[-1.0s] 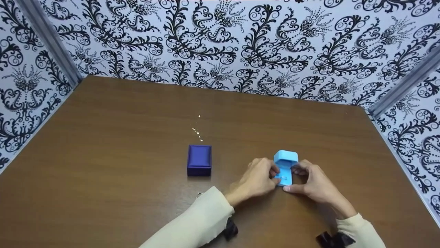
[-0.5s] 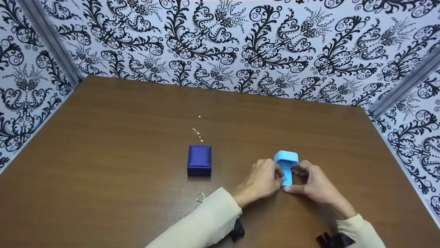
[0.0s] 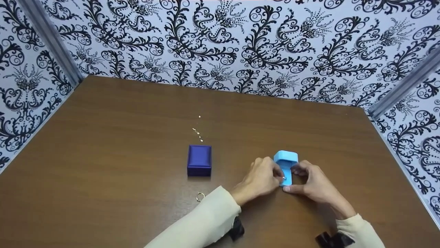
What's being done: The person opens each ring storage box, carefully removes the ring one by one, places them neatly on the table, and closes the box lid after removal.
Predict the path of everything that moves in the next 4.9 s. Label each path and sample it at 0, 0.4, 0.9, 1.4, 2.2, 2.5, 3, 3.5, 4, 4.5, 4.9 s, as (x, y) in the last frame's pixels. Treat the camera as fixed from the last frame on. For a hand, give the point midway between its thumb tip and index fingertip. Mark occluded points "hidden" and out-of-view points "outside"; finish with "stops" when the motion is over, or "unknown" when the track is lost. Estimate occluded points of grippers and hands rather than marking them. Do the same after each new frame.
small metal ring: (283, 178) (285, 176) (278, 177) (270, 205) (266, 210) stops
left hand: (284, 180) (285, 178) (278, 179) (270, 207) (266, 212) (267, 212) (267, 211) (273, 187) (275, 159) (280, 156) (284, 159)

